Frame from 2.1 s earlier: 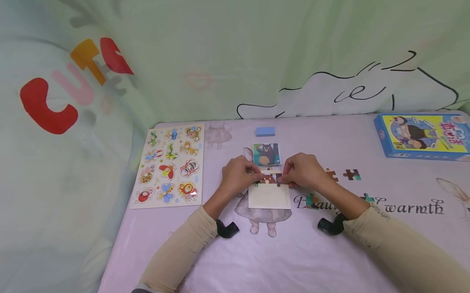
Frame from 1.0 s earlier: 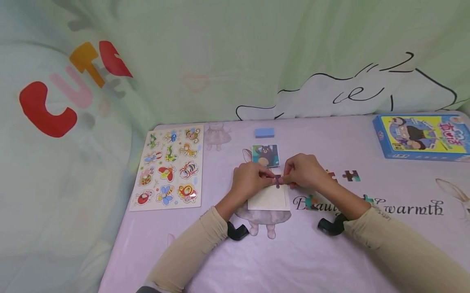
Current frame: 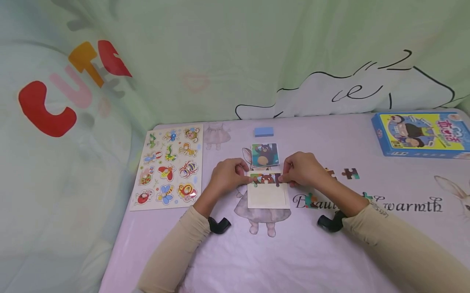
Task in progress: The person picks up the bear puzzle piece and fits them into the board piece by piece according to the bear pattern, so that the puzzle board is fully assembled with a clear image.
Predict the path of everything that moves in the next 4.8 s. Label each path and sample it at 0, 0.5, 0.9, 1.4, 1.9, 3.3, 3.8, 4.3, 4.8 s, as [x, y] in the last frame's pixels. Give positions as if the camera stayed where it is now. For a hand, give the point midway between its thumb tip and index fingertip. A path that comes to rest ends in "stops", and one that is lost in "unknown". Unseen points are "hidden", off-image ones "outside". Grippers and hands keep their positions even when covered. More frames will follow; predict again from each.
green and teal puzzle piece: hidden hidden [306, 174] [306, 174] [307, 175] [302, 175] [292, 177] [281, 180] [275, 181]
right hand: [293, 178] [296, 174] [310, 166] [316, 167] [317, 171] [316, 174] [306, 175] [295, 177] [289, 179]

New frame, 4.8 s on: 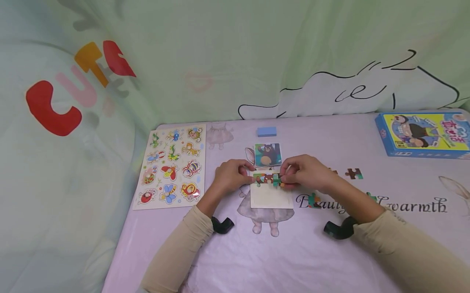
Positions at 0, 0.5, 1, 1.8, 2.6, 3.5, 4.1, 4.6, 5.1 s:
green and teal puzzle piece: [278, 181] [274, 183] [268, 185] [259, 188] stops
right hand: [292, 179] [287, 180] [281, 181] [275, 185] [276, 183] stops

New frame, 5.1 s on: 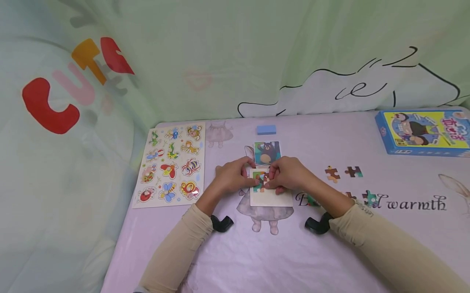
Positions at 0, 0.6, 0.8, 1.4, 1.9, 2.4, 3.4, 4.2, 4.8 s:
right hand: [279, 183] [280, 183] [282, 183] [311, 172] [336, 165] [342, 169] [340, 171] [341, 170] [329, 166]

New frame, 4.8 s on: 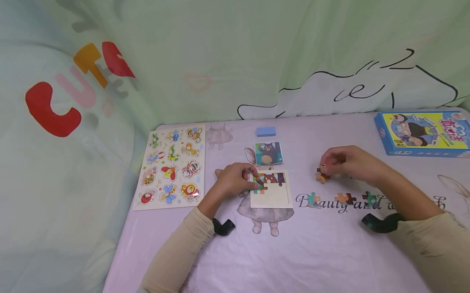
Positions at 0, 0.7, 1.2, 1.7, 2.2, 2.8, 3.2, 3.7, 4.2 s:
brown and orange center puzzle piece: [322, 175] [298, 181] [279, 185] [270, 187] stops
right hand: [329, 168] [304, 176] [291, 178] [284, 181] [283, 182] [283, 182] [284, 181] [286, 184] [286, 185]

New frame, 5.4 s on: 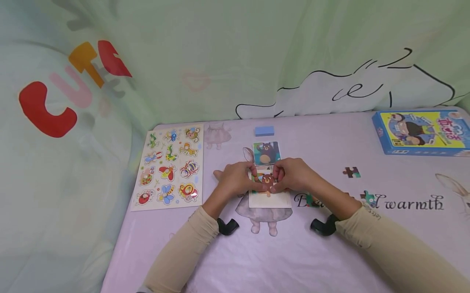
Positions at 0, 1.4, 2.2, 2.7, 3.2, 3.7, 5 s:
right hand: [284, 185] [285, 183] [324, 170] [355, 166] [363, 168] [362, 171] [355, 172]

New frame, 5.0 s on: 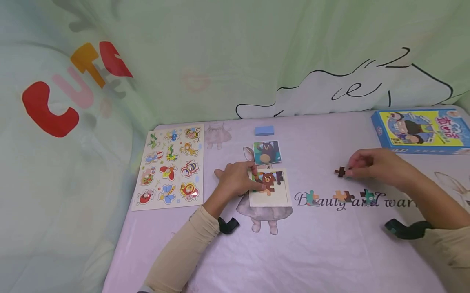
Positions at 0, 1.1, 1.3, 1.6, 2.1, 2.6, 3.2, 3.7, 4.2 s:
dark brown and teal puzzle piece: [343, 172] [302, 181] [296, 182] [287, 185] [279, 185] stops
left hand: [270, 182] [270, 182] [271, 182] [271, 182] [270, 182] [270, 183] [271, 183] [284, 181] [283, 182]
right hand: [354, 171] [313, 178] [307, 179] [301, 181] [293, 182] stops

